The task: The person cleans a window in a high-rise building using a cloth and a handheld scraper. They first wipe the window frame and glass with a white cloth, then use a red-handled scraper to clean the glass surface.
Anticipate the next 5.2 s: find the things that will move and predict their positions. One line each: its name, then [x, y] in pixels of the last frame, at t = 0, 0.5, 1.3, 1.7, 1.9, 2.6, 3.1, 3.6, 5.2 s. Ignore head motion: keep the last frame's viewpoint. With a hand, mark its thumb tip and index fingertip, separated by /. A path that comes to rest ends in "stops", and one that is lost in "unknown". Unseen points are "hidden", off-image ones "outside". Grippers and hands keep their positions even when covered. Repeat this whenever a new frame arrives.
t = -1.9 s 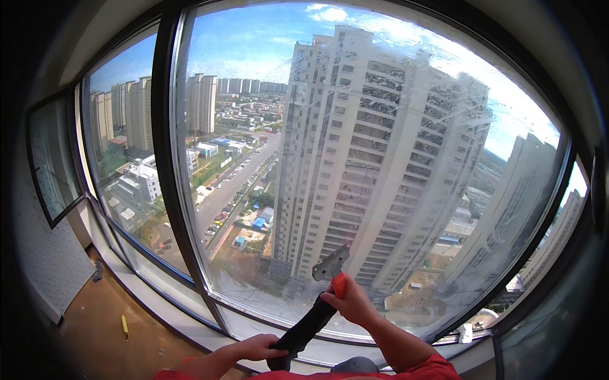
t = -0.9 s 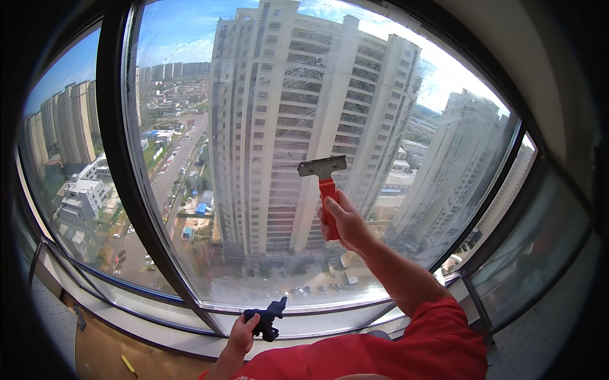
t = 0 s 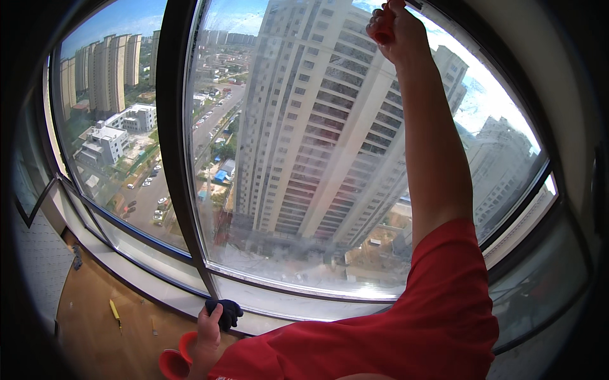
red-handled scraper: [390, 14] outside [237, 55] outside outside outside outside [212, 193] [232, 146]
dark navy cloth: [226, 313] [210, 328] [200, 327] [197, 335] [193, 335] [197, 337] [194, 344] [201, 343] [212, 335]
left hand: [220, 305]/[225, 307] [205, 320]/[209, 322] [196, 324]/[200, 325] [184, 329]/[187, 330] [188, 331]/[192, 332] [191, 333]/[196, 333] [185, 337]/[190, 339] [189, 342]/[193, 341] [202, 327]/[205, 327]
right hand: [386, 12]/[378, 17] outside [233, 58]/[233, 60] outside/[224, 1] outside outside outside [201, 195]/[208, 193] [229, 160]/[230, 162]

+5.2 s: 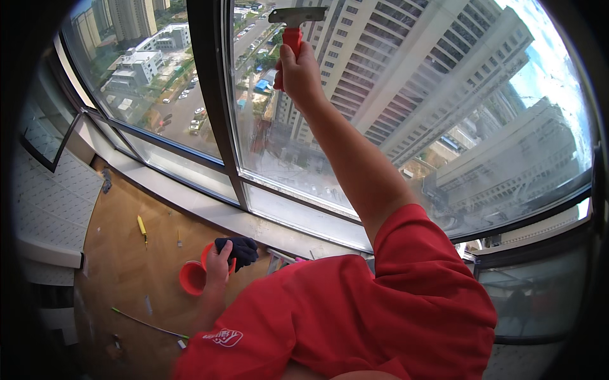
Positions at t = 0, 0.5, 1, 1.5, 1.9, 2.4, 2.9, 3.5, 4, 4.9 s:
red-handled scraper: [291, 40] [373, 68] [416, 65] [448, 84] [483, 99] [474, 132] [468, 158] [473, 154] [504, 145] [538, 209]
dark navy cloth: [239, 252] [237, 254] [246, 247] [253, 242] [257, 245] [265, 238] [275, 235] [303, 239] [392, 216] [493, 133]
left hand: [229, 243]/[233, 242] [231, 242]/[235, 243] [236, 237]/[241, 238] [242, 233]/[247, 234] [244, 232]/[248, 234] [252, 226]/[258, 228] [264, 228]/[270, 225] [301, 229]/[308, 231] [393, 205]/[391, 205] [504, 125]/[504, 101]
right hand: [287, 55]/[287, 58] [368, 85]/[359, 85] [411, 82]/[398, 80] [442, 97]/[427, 94] [485, 106]/[469, 103] [480, 136]/[464, 135] [472, 160]/[455, 162] [475, 160]/[461, 162] [501, 154]/[488, 155] [527, 215]/[538, 215]

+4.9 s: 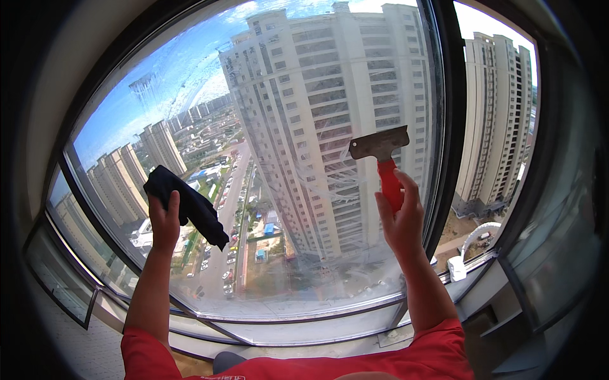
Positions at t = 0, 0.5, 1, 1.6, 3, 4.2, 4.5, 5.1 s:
red-handled scraper: [385, 166] [411, 18] [375, 48] [344, 7] [238, 73] [202, 141] [294, 250] [303, 238]
dark navy cloth: [187, 202] [192, 200] [183, 199] [190, 195] [189, 198] [186, 211] [189, 215] [185, 217]
left hand: [174, 193]/[163, 180] [188, 188]/[173, 178] [184, 190]/[171, 178] [191, 185]/[177, 173] [196, 189]/[185, 175] [197, 208]/[190, 194] [197, 209]/[190, 196] [192, 210]/[183, 197]
right hand: [379, 195]/[395, 171] [416, 27]/[423, 17] [379, 50]/[388, 36] [351, 19]/[359, 5] [248, 97]/[252, 73] [216, 165]/[210, 145] [296, 262]/[295, 247] [304, 251]/[305, 234]

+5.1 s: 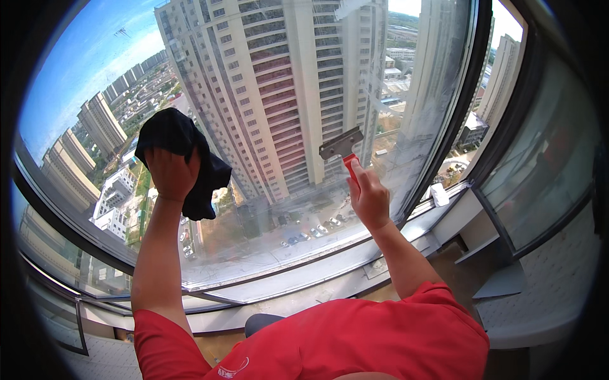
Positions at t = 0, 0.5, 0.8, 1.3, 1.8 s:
red-handled scraper: [348, 159] [367, 168] outside [400, 67] [401, 165]
dark navy cloth: [185, 160] [175, 143] [196, 63] [177, 73] [180, 68]
left hand: [193, 148]/[181, 130] [183, 128]/[172, 111] [203, 30]/[187, 25] [176, 45]/[167, 32] [183, 46]/[173, 39]
right hand: [349, 173]/[354, 153] [366, 179]/[371, 163] [380, 3]/outside [397, 88]/[407, 71] [399, 175]/[407, 161]

